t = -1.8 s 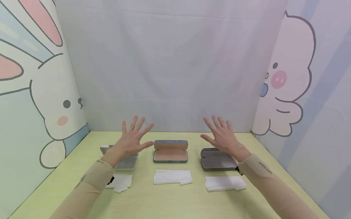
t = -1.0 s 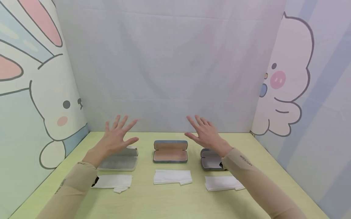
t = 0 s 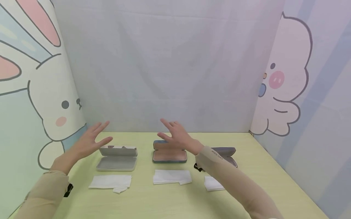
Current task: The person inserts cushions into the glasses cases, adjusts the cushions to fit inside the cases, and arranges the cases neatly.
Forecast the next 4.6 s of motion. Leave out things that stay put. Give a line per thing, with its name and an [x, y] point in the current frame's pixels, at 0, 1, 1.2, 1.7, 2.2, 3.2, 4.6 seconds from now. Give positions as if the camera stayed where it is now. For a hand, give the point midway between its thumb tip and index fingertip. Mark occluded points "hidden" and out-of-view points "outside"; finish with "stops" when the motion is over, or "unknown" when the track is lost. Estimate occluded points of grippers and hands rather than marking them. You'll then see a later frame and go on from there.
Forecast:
left hand: [107, 131] [85, 158] [86, 167] [89, 177] [89, 180] [91, 182] [94, 185]
right hand: [159, 128] [138, 153] [135, 161] [129, 177] [127, 181] [124, 184] [124, 188]

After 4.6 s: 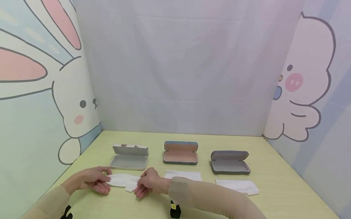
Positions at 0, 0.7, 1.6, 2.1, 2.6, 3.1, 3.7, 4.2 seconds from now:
folded white cloth cushion: [123, 181] [122, 178] [125, 168] [126, 162] [128, 159] [130, 158] [130, 159] [130, 161]
left hand: [108, 181] [105, 177] [107, 168] [108, 162] [111, 159] [113, 157] [113, 157] [116, 161]
right hand: [136, 186] [133, 185] [136, 173] [135, 166] [138, 161] [140, 161] [141, 161] [141, 164]

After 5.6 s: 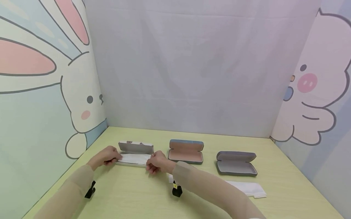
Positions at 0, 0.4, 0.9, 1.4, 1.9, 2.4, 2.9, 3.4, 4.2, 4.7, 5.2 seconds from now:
right hand: [148, 165] [150, 160] [147, 158] [146, 160] stops

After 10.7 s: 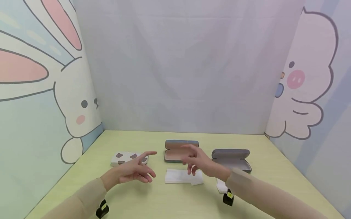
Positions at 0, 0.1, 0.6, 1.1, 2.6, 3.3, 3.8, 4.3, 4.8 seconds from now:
folded white cloth cushion: [184, 177] [184, 177] [184, 177] [184, 177] [183, 176] [182, 170] [182, 165] [182, 162] [182, 157]
left hand: [151, 163] [154, 166] [163, 175] [166, 177] [168, 177] [167, 169] [168, 165] [168, 163] [168, 158]
right hand: [182, 154] [185, 158] [200, 173] [200, 177] [198, 180] [197, 173] [198, 169] [198, 165] [197, 159]

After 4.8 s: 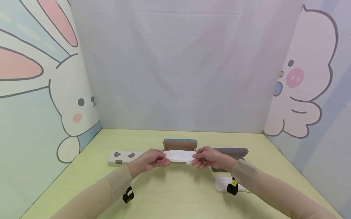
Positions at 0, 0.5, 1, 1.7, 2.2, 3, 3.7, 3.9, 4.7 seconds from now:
right hand: [195, 159] [194, 154] [193, 152] [192, 154] [192, 156] [194, 155] [191, 152] stops

